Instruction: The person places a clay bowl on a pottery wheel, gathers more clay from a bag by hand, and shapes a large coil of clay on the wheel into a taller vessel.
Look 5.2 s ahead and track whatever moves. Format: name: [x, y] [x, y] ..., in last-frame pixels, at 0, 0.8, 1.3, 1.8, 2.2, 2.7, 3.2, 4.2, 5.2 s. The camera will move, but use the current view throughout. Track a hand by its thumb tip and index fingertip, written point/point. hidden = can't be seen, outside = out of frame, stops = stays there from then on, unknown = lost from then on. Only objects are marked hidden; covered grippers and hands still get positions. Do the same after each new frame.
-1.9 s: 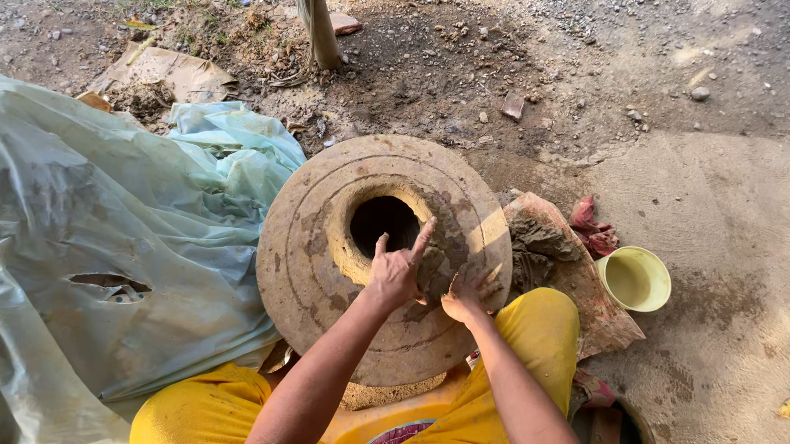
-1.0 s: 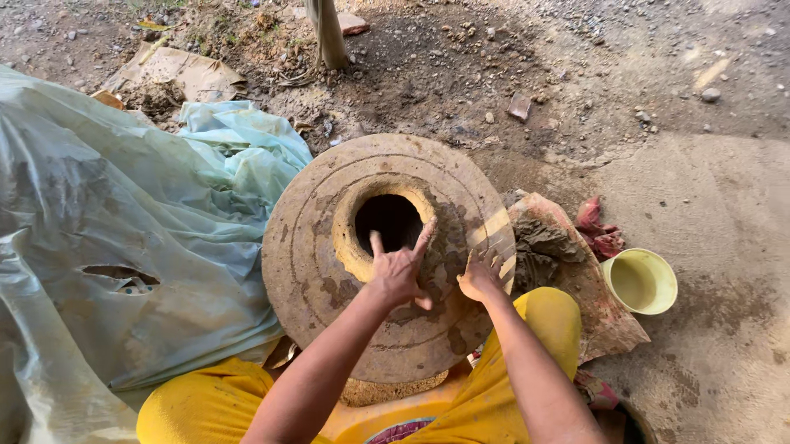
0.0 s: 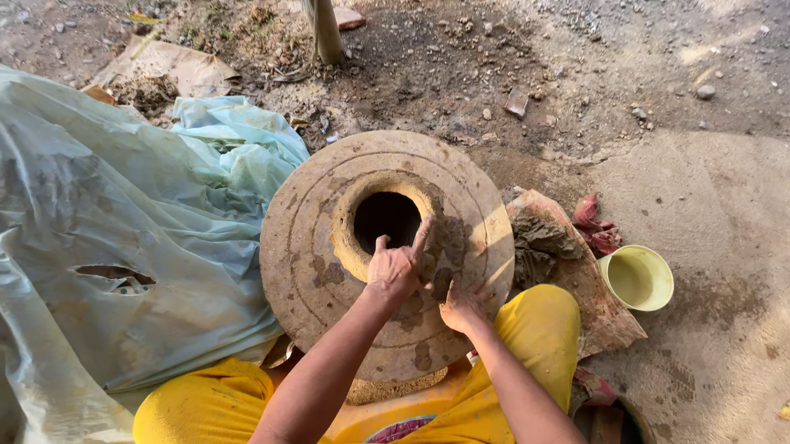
left hand: [421, 281]/[423, 216] [429, 301]/[433, 207] [444, 285]/[429, 198] [445, 262]/[425, 199] [423, 283]/[417, 230] [431, 261]/[417, 228] [427, 235]/[413, 216] [410, 245]/[408, 247] [395, 252]/[394, 250]
right hand: [442, 303]/[456, 276] [458, 291]/[476, 258] [453, 293]/[476, 261] [458, 292]/[472, 255] [462, 250]/[462, 230] [454, 269]/[449, 250] [396, 315]/[390, 317] [428, 279]/[421, 253] [460, 244]/[447, 204]

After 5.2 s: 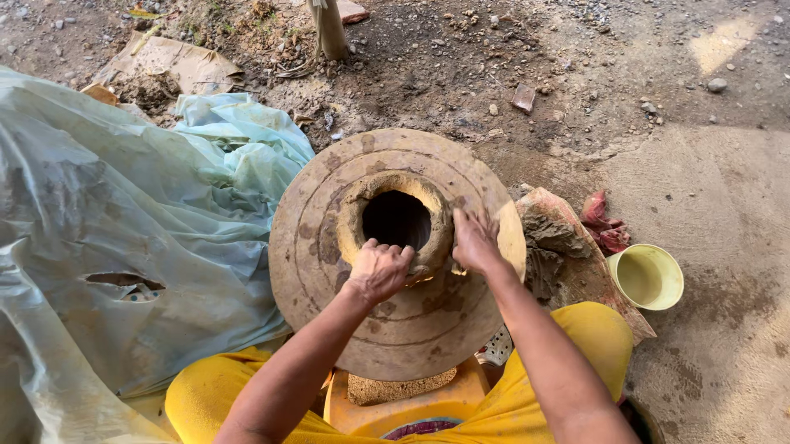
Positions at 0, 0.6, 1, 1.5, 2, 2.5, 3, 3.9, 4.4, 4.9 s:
left hand: [403, 259]/[402, 256] [437, 250]/[421, 250] [407, 276]/[396, 246] [423, 262]/[405, 257] [406, 262]/[399, 257] [415, 263]/[401, 267] [406, 250]/[396, 199] [315, 293]/[306, 266] [395, 297]/[328, 258] [348, 310]/[296, 269]
right hand: [468, 250]/[455, 208] [393, 317]/[394, 290] [461, 287]/[471, 253] [457, 277]/[460, 245] [456, 278]/[470, 235] [410, 309]/[428, 284] [352, 313]/[351, 309] [730, 242]/[719, 230] [503, 244]/[487, 230] [397, 268]/[392, 264]

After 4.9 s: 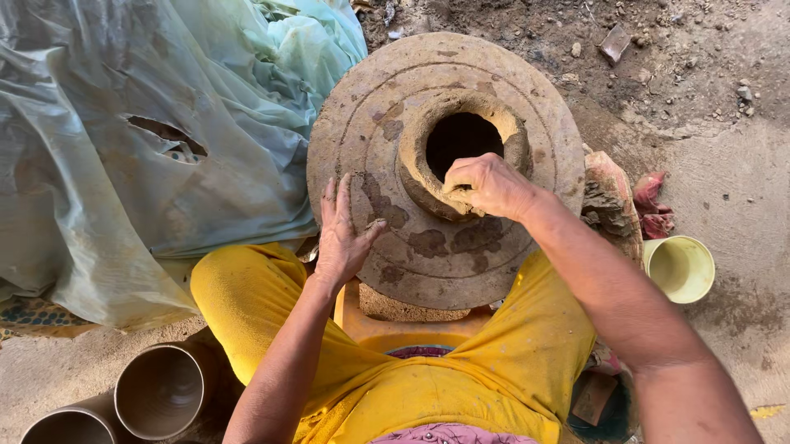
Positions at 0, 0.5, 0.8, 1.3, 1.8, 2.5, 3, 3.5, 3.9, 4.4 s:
round pottery wheel: [446, 171] [444, 168] [451, 171] [441, 166] [441, 171] [446, 162] [438, 193] [441, 180] stops
left hand: [386, 226]/[345, 170] [389, 230]/[363, 187] [388, 232]/[365, 190] [382, 234]/[365, 197] [375, 235]/[364, 197] [384, 229]/[371, 192] [465, 150]/[473, 77] [470, 122]/[470, 101] [472, 127]/[498, 59] [487, 126]/[518, 53]
right hand: [451, 196]/[447, 191] [469, 198]/[444, 202] [509, 198]/[511, 213] outside [677, 212]/[746, 190] [462, 223]/[478, 180] [480, 284]/[496, 256] [467, 292]/[475, 265] [450, 300]/[449, 268] [444, 300]/[435, 269]

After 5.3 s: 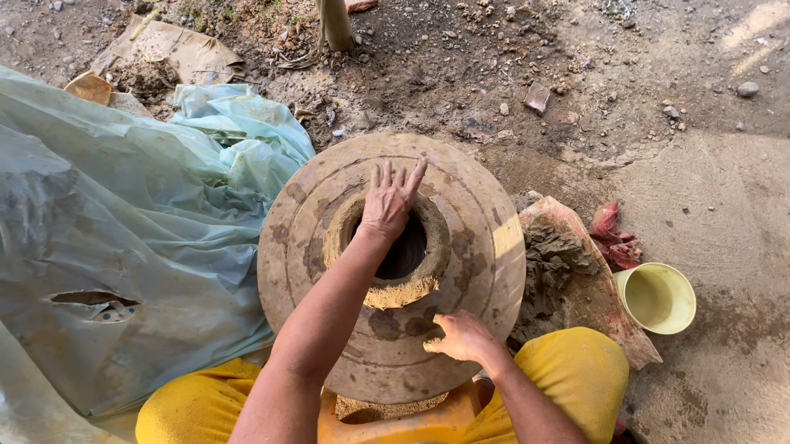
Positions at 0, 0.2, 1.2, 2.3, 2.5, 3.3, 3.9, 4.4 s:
left hand: [412, 205]/[421, 157] [412, 219]/[410, 151] [415, 195]/[432, 149] [423, 198]/[427, 184] [419, 205]/[414, 161] [420, 217]/[429, 150] [423, 199]/[441, 167] [428, 206]/[453, 177]
right hand: [427, 347]/[440, 318] [424, 356]/[436, 330] [426, 352]/[440, 323] [425, 346]/[436, 318] [419, 352]/[431, 323] [444, 325]/[458, 299] [421, 358]/[434, 323] [442, 315]/[454, 292]

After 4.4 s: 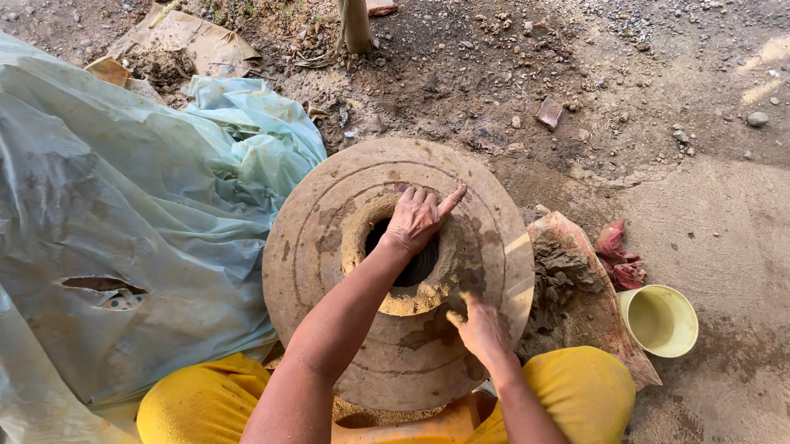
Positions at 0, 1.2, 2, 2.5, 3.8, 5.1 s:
left hand: [436, 210]/[465, 183] [423, 219]/[442, 165] [436, 210]/[441, 167] [432, 211]/[450, 187] [430, 214]/[455, 180] [431, 220]/[454, 183]
right hand: [444, 321]/[456, 298] [421, 360]/[432, 327] [451, 325]/[465, 298] [429, 356]/[444, 320] [436, 342]/[450, 314] [433, 348]/[446, 320]

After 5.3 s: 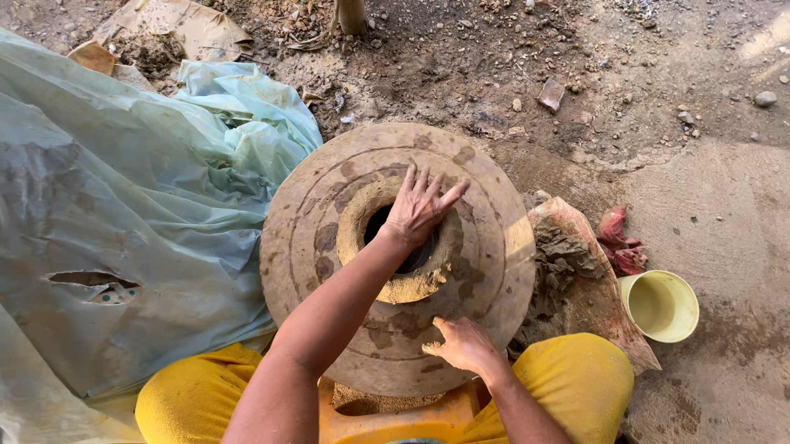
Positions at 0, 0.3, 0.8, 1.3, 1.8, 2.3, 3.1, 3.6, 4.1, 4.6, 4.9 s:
left hand: [437, 204]/[464, 175] [430, 217]/[455, 167] [437, 210]/[471, 177] [440, 205]/[466, 181] [430, 208]/[457, 171] [434, 217]/[449, 160] [431, 220]/[451, 166] [426, 215]/[454, 164] [433, 204]/[461, 170] [417, 191]/[447, 162] [349, 194]/[394, 147]
right hand: [426, 349]/[440, 320] [426, 338]/[439, 311] [443, 328]/[456, 297] [419, 357]/[432, 322] [449, 313]/[465, 283] [432, 342]/[447, 312] [438, 337]/[449, 309] [437, 323]/[452, 300] [430, 340]/[443, 310] [432, 342]/[439, 308] [439, 325]/[450, 298]

